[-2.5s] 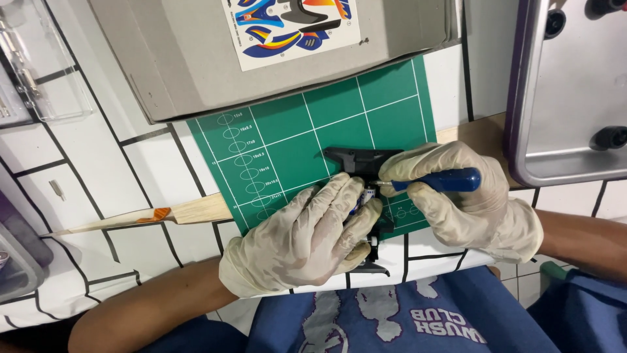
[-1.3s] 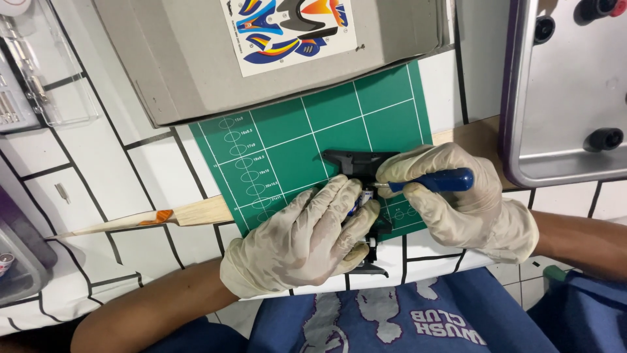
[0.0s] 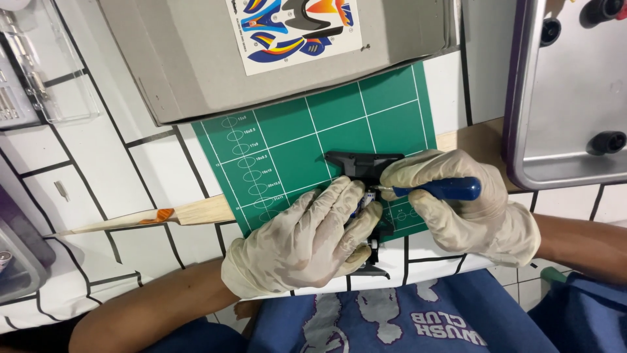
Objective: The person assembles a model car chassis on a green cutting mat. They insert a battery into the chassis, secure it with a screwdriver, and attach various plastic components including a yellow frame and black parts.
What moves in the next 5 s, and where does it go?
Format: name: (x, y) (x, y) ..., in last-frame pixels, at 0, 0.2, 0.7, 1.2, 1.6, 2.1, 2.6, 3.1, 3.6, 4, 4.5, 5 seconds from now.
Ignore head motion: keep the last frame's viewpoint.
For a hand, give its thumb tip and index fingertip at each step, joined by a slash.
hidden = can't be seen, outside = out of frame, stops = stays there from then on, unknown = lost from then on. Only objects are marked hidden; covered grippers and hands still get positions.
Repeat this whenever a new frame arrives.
left hand: (370, 246)/(361, 198) (371, 248)/(360, 197) (370, 246)/(360, 194) (363, 242)/(359, 195) (365, 244)/(360, 195) (369, 248)/(366, 200) (367, 245)/(361, 196) (373, 252)/(376, 207) (367, 244)/(364, 202) (358, 234)/(369, 206) (378, 251)/(372, 208) (379, 254)/(375, 206)
right hand: (415, 196)/(434, 203) (417, 196)/(424, 200) (421, 194)/(423, 189) (421, 192)/(419, 182) (420, 192)/(419, 183) (418, 192)/(416, 182) (419, 191)/(416, 182) (426, 191)/(430, 183) (421, 190)/(423, 185) (417, 200)/(444, 217) (422, 195)/(447, 215) (420, 191)/(423, 189)

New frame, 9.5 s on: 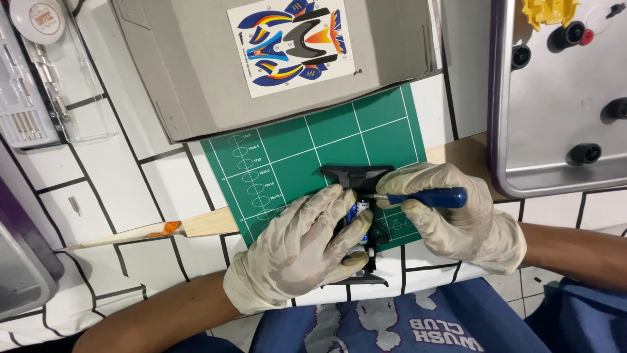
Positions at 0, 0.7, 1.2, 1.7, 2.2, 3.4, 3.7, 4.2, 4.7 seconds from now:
right hand: (410, 203)/(412, 200) (409, 202)/(405, 192) (409, 201)/(407, 195) (408, 200)/(407, 195) (410, 202)/(406, 194) stops

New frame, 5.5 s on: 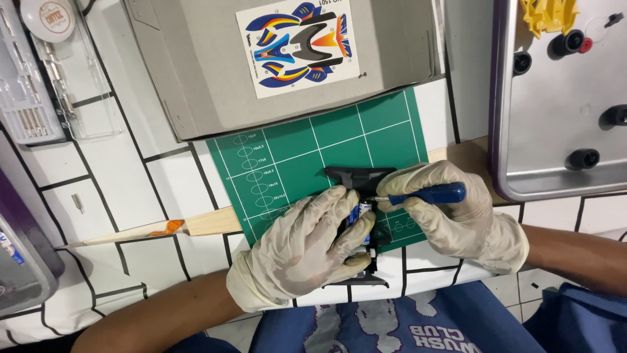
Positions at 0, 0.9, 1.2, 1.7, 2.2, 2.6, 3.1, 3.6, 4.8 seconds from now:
blue-handled screwdriver: (426, 194) (424, 195) (437, 197) (566, 118) (528, 133) stops
black model car chassis: (361, 226) (360, 226) (363, 225) (364, 253) (357, 235) (354, 226) (355, 230) (360, 247) (359, 242)
blue and white AA battery: (353, 216) (353, 216) (353, 216) (353, 216) (353, 216) (350, 209) (449, 177) (571, 139) hidden
blue and white AA battery: (365, 224) (365, 224) (365, 224) (365, 224) (365, 224) (362, 216) (463, 188) (585, 153) hidden
left hand: (372, 262)/(370, 217) (371, 262)/(369, 215) (377, 273)/(374, 225) (353, 238)/(354, 217) (331, 218)/(343, 208) (321, 213)/(338, 204) (322, 213)/(337, 200) (343, 228)/(367, 212) (347, 231)/(353, 200)
right hand: (410, 202)/(409, 199) (409, 204)/(406, 200) (418, 214)/(414, 212) (545, 164)/(572, 160) (384, 246)/(391, 212) (342, 235)/(354, 205) (355, 259)/(351, 248) (615, 152)/(610, 123) (530, 152)/(533, 141)

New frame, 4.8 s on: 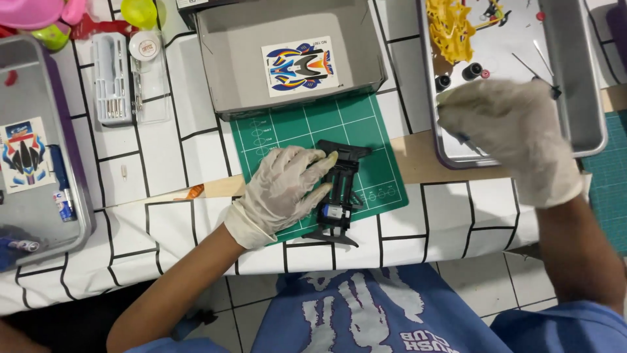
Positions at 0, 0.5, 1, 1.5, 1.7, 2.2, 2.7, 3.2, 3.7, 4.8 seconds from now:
black model car chassis: (339, 192) (333, 189) (331, 189) (333, 191) (331, 189) (331, 189) (330, 180) (329, 174) stops
left hand: (330, 184)/(334, 156) (324, 182)/(329, 165) (321, 180)/(329, 165) (320, 179)/(329, 162) (319, 178)/(327, 162) (325, 178)/(320, 156) (338, 156)/(332, 142) (332, 159)/(325, 146) (331, 156)/(323, 141) (319, 151)/(314, 146)
right hand: (443, 111)/(443, 103) (344, 166)/(340, 157) (344, 165)/(336, 159) (350, 173)/(345, 166) (352, 173)/(343, 166) (348, 173)/(359, 146) (345, 169)/(356, 145) (327, 161)/(338, 130) (329, 156)/(335, 120) (536, 21)/(529, 14)

